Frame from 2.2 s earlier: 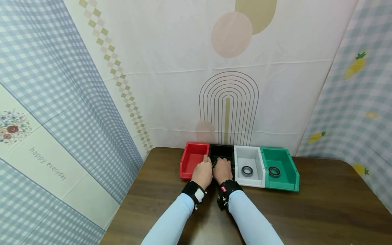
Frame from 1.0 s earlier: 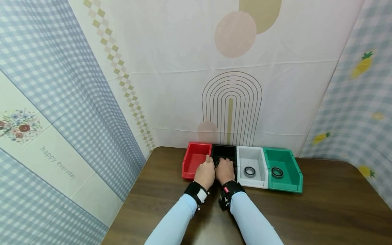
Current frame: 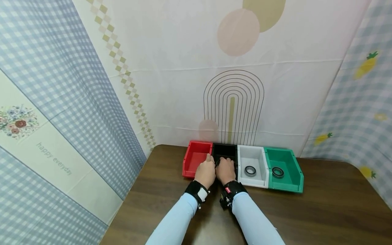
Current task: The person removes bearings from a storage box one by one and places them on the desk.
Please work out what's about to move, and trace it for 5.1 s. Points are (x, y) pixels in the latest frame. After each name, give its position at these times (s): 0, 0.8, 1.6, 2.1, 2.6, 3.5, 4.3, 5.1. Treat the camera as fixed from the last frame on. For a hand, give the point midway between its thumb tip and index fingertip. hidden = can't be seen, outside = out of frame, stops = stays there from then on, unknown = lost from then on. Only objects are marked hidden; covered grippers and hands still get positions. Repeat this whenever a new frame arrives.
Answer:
black and silver ball bearing: (219, 162) (219, 162) (219, 162) (219, 162) (219, 162) (219, 164) (220, 167) (223, 172)
right hand: (220, 162) (219, 161) (219, 161) (220, 161) (219, 161) (220, 164) (220, 166) (223, 171)

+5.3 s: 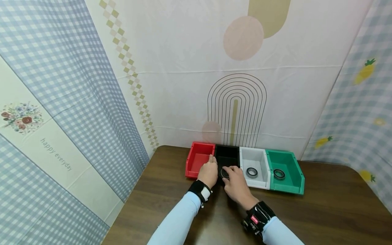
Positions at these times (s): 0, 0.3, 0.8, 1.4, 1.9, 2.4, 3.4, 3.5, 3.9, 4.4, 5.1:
black and silver ball bearing: (225, 174) (226, 177) (226, 177) (227, 181) (228, 185) (224, 196) (222, 202) stops
right hand: (225, 172) (225, 176) (225, 177) (226, 182) (226, 185) (223, 194) (221, 202) stops

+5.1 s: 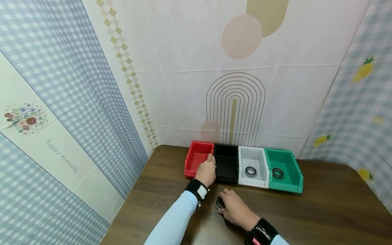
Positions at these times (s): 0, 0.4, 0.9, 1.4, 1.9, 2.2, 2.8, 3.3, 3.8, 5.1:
left hand: (216, 160) (216, 161) (216, 161) (216, 163) (218, 162) (220, 167) (223, 178) (224, 179) (227, 180) (242, 164)
right hand: (219, 205) (219, 205) (219, 205) (219, 204) (220, 202) (227, 191) (242, 189) (243, 189) (247, 189) (251, 192)

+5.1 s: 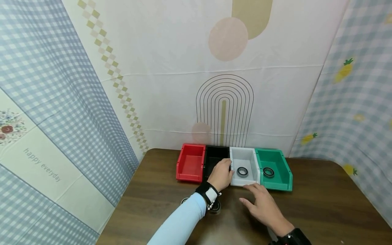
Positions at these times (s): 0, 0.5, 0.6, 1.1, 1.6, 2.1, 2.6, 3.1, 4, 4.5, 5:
right hand: (243, 192) (242, 191) (242, 192) (244, 194) (242, 194) (243, 194) (242, 186) (243, 179) (240, 171) stops

